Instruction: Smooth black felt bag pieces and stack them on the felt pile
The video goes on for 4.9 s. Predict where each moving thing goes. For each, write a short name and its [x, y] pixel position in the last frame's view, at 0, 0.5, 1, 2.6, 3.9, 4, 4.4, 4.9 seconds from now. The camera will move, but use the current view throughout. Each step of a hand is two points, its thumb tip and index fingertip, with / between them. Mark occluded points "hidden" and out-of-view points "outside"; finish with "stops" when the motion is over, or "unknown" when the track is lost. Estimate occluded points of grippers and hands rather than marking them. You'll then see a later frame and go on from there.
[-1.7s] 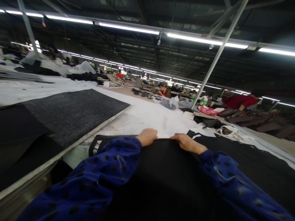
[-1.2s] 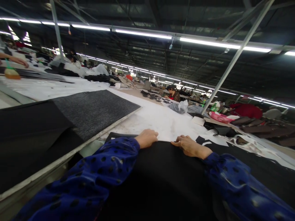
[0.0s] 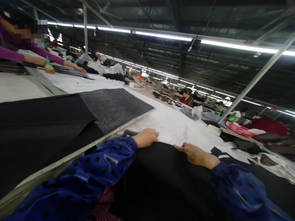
black felt bag piece: [164, 183] [159, 181] [154, 180] [199, 184] [176, 183] [175, 183] [173, 181] [173, 179]
left hand: [154, 140]/[156, 144] [146, 138]/[148, 141] [135, 135]/[138, 138] [160, 141]/[161, 145] [148, 137]/[148, 141] [149, 138]/[148, 142] [146, 135]/[148, 137] [145, 137]/[146, 139]
right hand: [188, 154]/[174, 148] [178, 150]/[164, 146] [168, 148]/[154, 141] unknown

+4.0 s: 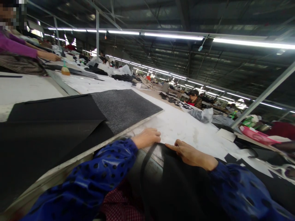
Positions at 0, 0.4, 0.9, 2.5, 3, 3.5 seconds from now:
black felt bag piece: [187, 190] [184, 188] [185, 186] hidden [197, 144] [197, 144]
black felt bag piece: [39, 150] [39, 150] [39, 150] outside [1, 166] outside
left hand: [158, 140]/[157, 144] [155, 137]/[157, 139] [154, 139]/[155, 141] [102, 137]/[102, 136] [90, 132]/[83, 123] [81, 124]/[88, 123]
right hand: [179, 153]/[165, 145] [177, 151]/[161, 144] [176, 150]/[158, 143] unknown

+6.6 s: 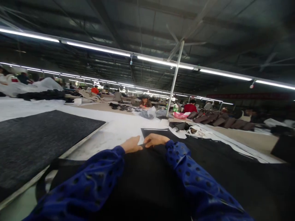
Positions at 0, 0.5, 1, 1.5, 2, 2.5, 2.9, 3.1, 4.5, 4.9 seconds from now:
black felt bag piece: [226, 172] [226, 164] [203, 157] [212, 163] stops
black felt bag piece: [134, 187] [138, 194] [141, 196] [144, 194] [144, 197] [143, 199] [144, 201] [146, 199] [133, 203] [129, 202]
left hand: [141, 148]/[141, 140] [146, 149]/[148, 148] [144, 151]/[148, 150] [144, 151]/[149, 150] [143, 151]/[149, 150] [144, 152]/[149, 153] [144, 153]/[149, 153] [144, 153]/[149, 153] [123, 155]/[128, 156] [113, 158]/[116, 161]
right hand: [146, 149]/[143, 147] [185, 146]/[189, 146] [200, 127]/[201, 130] [157, 147]/[154, 149] [156, 147]/[154, 149] [154, 148]/[154, 151] [154, 150]/[154, 151] [160, 146]/[155, 148] [149, 155]/[136, 154] [143, 155]/[131, 155]

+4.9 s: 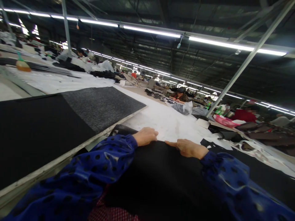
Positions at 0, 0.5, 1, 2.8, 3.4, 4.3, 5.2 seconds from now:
black felt bag piece: [161, 181] [156, 178] [150, 177] [194, 183] [184, 188] [176, 183] [171, 180]
left hand: [153, 139]/[154, 142] [142, 135]/[144, 140] [134, 134]/[138, 138] [164, 142]/[166, 144] [152, 141]/[154, 144] [145, 139]/[147, 141] [140, 135]/[144, 137]
right hand: [181, 148]/[166, 142] [172, 145]/[157, 140] [159, 143]/[146, 139] [208, 140]/[202, 139] [180, 152]/[168, 145] [171, 149]/[156, 147] [162, 144]/[145, 141]

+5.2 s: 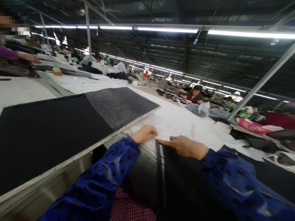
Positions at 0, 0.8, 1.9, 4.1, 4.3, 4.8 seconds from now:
black felt bag piece: [189, 187] [206, 183] [221, 197] hidden [215, 158] [215, 158]
black felt bag piece: [51, 135] [51, 135] [51, 135] [51, 135] [18, 138] [18, 128]
left hand: [154, 136]/[158, 137] [157, 139]/[158, 139] [163, 138]/[163, 141] [102, 132]/[104, 134] [104, 133]/[106, 135] [24, 121]/[26, 123]
right hand: [177, 147]/[160, 142] [213, 160]/[212, 158] [237, 158]/[235, 162] [153, 126]/[145, 120] [124, 126]/[111, 118] [118, 127]/[110, 123]

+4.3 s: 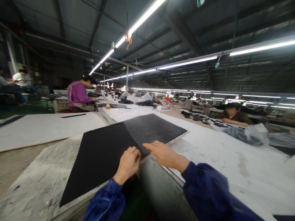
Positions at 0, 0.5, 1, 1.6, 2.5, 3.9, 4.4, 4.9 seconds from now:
black felt bag piece: [101, 157] [99, 150] [67, 145] [52, 160] [89, 173] outside outside outside
left hand: [138, 157]/[140, 160] [98, 144]/[99, 146] [47, 149]/[46, 155] [85, 147]/[83, 148] [101, 170]/[91, 160] unknown
right hand: [155, 153]/[145, 145] [150, 153]/[142, 149] [148, 153]/[142, 149] [143, 149]/[141, 143] [143, 136]/[135, 137] outside [285, 209]/[284, 210] [287, 208]/[282, 207]

